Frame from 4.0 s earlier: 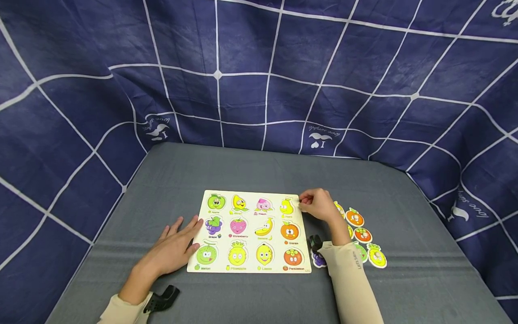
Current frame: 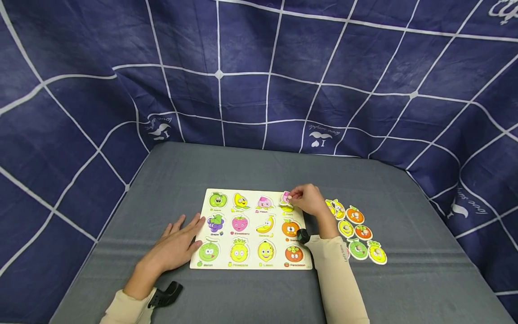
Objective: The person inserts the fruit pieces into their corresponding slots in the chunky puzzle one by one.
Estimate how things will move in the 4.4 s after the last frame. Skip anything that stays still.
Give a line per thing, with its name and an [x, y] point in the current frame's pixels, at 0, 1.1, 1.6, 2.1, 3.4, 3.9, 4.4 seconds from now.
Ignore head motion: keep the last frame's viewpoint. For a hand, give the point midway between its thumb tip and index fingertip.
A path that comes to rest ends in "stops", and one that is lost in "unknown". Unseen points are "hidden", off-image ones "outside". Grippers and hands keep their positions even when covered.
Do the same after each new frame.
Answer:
pink peach puzzle piece: [287, 198] [266, 201] stops
right hand: [287, 201] [267, 204] [263, 204] [262, 206] [262, 205] [271, 202] [279, 201]

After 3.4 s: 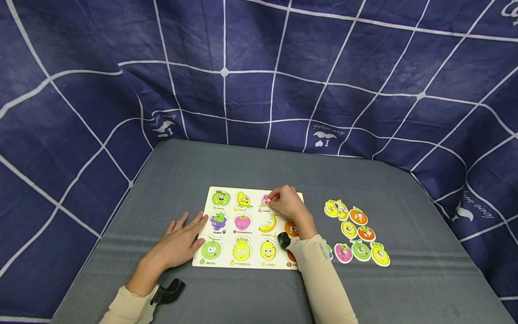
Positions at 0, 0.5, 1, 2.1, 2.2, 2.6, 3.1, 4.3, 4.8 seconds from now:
right hand: [265, 204] [275, 201] [282, 200] [300, 202] [301, 202] [306, 202] [316, 204] [334, 211] [333, 211]

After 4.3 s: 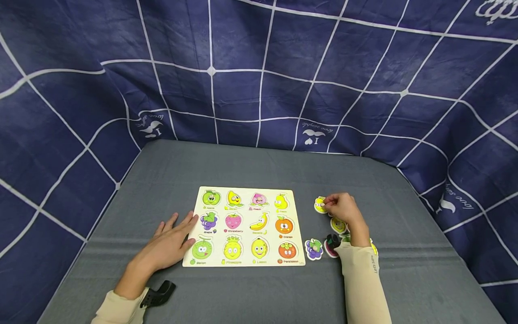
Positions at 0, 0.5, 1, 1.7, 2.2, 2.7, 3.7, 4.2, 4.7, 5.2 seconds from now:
yellow pear puzzle piece: [321, 205] [321, 205] [321, 205] [321, 205] [321, 205] [319, 204] [313, 202] [307, 200] [301, 200] [294, 199]
right hand: [324, 208] [323, 208] [322, 209] [322, 209] [322, 208] [321, 207] [316, 205] [309, 203] [302, 203] [296, 202]

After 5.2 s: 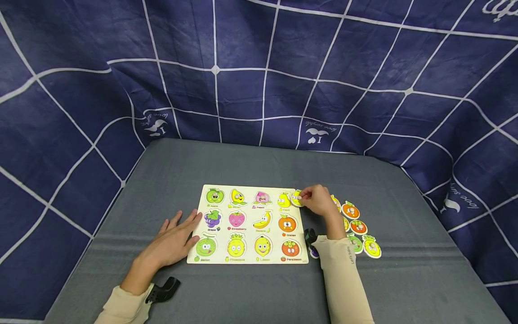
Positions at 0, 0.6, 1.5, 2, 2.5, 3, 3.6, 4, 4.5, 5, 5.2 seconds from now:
yellow pear puzzle piece: [297, 198] [288, 198] stops
right hand: [299, 201] [290, 201] [284, 202] [285, 202] [285, 202] [285, 202] [284, 201] [289, 198] [298, 207] [312, 228] [316, 234]

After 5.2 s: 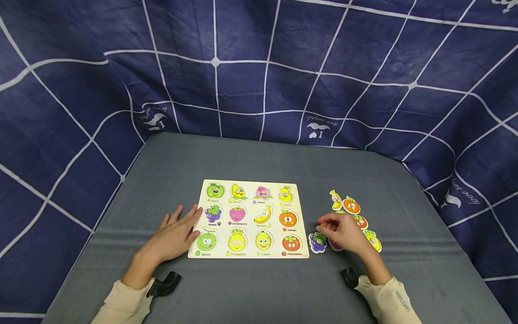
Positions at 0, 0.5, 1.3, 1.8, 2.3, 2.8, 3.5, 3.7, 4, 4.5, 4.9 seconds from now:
purple grape puzzle piece: [317, 242] [318, 242] [317, 243] [317, 243] [319, 239] [312, 232] [292, 225] [287, 223] [279, 221] [269, 217] [263, 216]
right hand: [316, 230] [320, 244] [318, 248] [319, 247] [319, 243] [313, 237] [293, 228] [288, 227] [279, 225] [269, 221] [262, 219]

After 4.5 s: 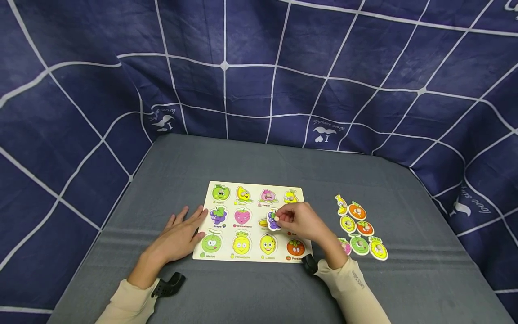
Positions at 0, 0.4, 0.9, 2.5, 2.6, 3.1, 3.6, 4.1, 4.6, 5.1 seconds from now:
purple grape puzzle piece: [274, 221] [268, 219] [260, 217] [237, 216] [235, 216] [229, 217] [224, 216] [220, 216] stops
right hand: [274, 224] [267, 222] [260, 221] [235, 219] [233, 219] [227, 219] [222, 218] [219, 217] [216, 217] [214, 216]

